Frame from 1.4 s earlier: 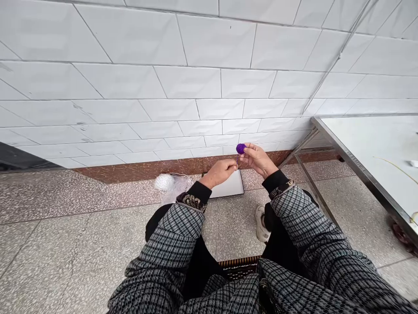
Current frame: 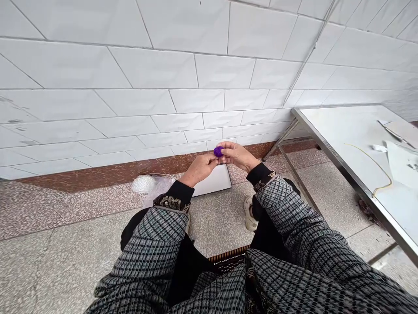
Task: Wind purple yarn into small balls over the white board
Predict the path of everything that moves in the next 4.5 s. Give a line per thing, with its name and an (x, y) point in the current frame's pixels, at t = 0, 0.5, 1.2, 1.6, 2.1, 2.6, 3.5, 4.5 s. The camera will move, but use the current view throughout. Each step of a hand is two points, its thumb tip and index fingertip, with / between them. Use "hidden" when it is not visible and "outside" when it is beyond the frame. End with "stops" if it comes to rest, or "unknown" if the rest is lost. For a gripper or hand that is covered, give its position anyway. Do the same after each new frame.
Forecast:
larger purple yarn ball: (218, 152) (220, 159) (217, 161) (216, 162) (218, 162) (221, 154) (221, 145) hidden
left hand: (217, 160)/(218, 165) (214, 158)/(215, 162) (219, 162)/(218, 168) (211, 155)/(212, 158) (216, 157)/(214, 163) (219, 161)/(218, 166) (218, 160)/(216, 166) (215, 158)/(215, 163)
right hand: (217, 153)/(217, 148) (221, 164)/(218, 158) unknown

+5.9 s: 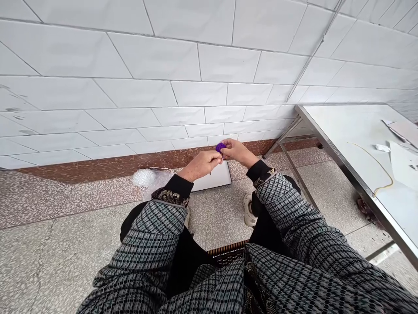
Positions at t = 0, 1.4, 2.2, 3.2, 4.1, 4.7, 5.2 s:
larger purple yarn ball: (221, 148) (216, 156) (219, 147) (218, 163) (222, 144) (222, 141) (217, 157)
left hand: (220, 160)/(219, 166) (211, 150)/(212, 154) (215, 152)/(215, 157) (214, 153)/(214, 158) (222, 161)/(221, 167) (221, 159)/(221, 165) (210, 150)/(210, 156)
right hand: (219, 151)/(219, 147) (218, 160)/(215, 154) (218, 151)/(220, 146) (221, 163)/(218, 157) (222, 150)/(224, 145) (221, 144)/(226, 139) (219, 161)/(218, 154)

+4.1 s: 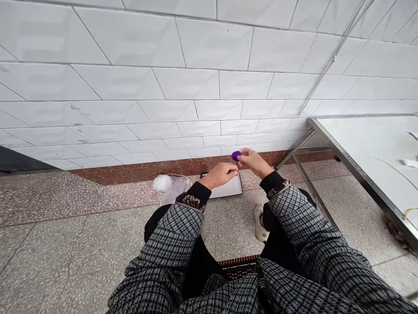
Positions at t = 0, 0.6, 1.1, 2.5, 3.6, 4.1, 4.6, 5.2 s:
larger purple yarn ball: (236, 155) (236, 153) (230, 168) (232, 167) (234, 157) (230, 172) (237, 158) (233, 156)
left hand: (235, 172)/(233, 177) (235, 170)/(234, 175) (224, 160)/(224, 166) (228, 163)/(229, 167) unknown
right hand: (235, 160)/(237, 156) (235, 155)/(240, 150) (232, 171)/(232, 164) (231, 170)/(231, 166) (232, 160)/(236, 155) (233, 174)/(230, 169) (235, 162)/(237, 156) (233, 159)/(234, 155)

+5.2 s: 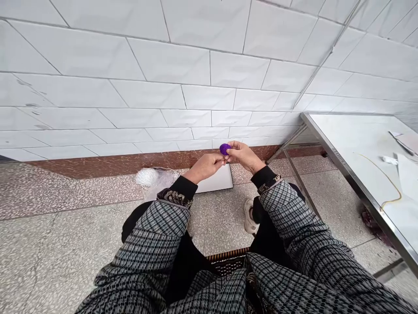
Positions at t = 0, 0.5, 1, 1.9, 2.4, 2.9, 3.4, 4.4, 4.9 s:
larger purple yarn ball: (225, 149) (221, 166) (228, 150) (226, 155) (229, 145) (221, 160) (223, 160) (226, 159) (228, 148)
left hand: (224, 162)/(223, 167) (217, 156)/(216, 160) (225, 164)/(225, 169) (223, 159)/(222, 164) (227, 167)/(225, 172) (215, 154)/(215, 160) (222, 159)/(223, 164) (220, 158)/(221, 163) (224, 162)/(224, 168)
right hand: (224, 152)/(225, 148) (222, 170)/(220, 165) (226, 153)/(227, 147) (225, 159)/(225, 152) (227, 147)/(231, 140) (224, 165)/(221, 157) unknown

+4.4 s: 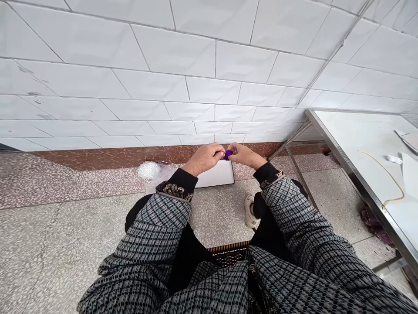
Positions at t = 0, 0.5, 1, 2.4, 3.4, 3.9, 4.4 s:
larger purple yarn ball: (228, 154) (230, 143) (223, 159) (230, 143) (223, 158) (226, 140) (219, 160)
left hand: (222, 153)/(223, 158) (226, 157)/(226, 163) (218, 151)/(220, 155) (225, 157)/(226, 163) (220, 153)/(222, 157) (221, 162)/(221, 167) (216, 153)/(216, 158)
right hand: (228, 159)/(228, 152) (228, 146)/(231, 138) (223, 162)/(222, 156) (225, 146)/(230, 140) (221, 159)/(224, 153) (223, 143)/(228, 140) (221, 162)/(221, 156)

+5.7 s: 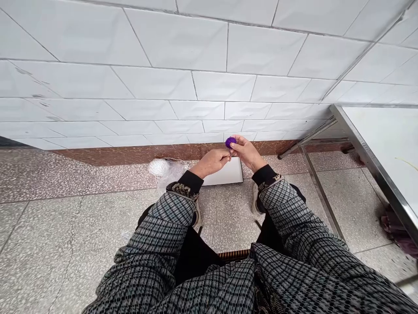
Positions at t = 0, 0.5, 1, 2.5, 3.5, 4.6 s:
larger purple yarn ball: (231, 143) (225, 158) (232, 148) (232, 148) (230, 148) (234, 151)
left hand: (228, 158)/(228, 163) (221, 152)/(221, 155) (227, 156)/(228, 161) (228, 158)/(228, 163) (225, 151)/(226, 156) (228, 161)/(229, 165)
right hand: (227, 144)/(231, 139) (224, 161)/(223, 156) (229, 150)/(235, 145) (228, 151)/(231, 145) (228, 148)/(232, 145) (231, 153)/(235, 148)

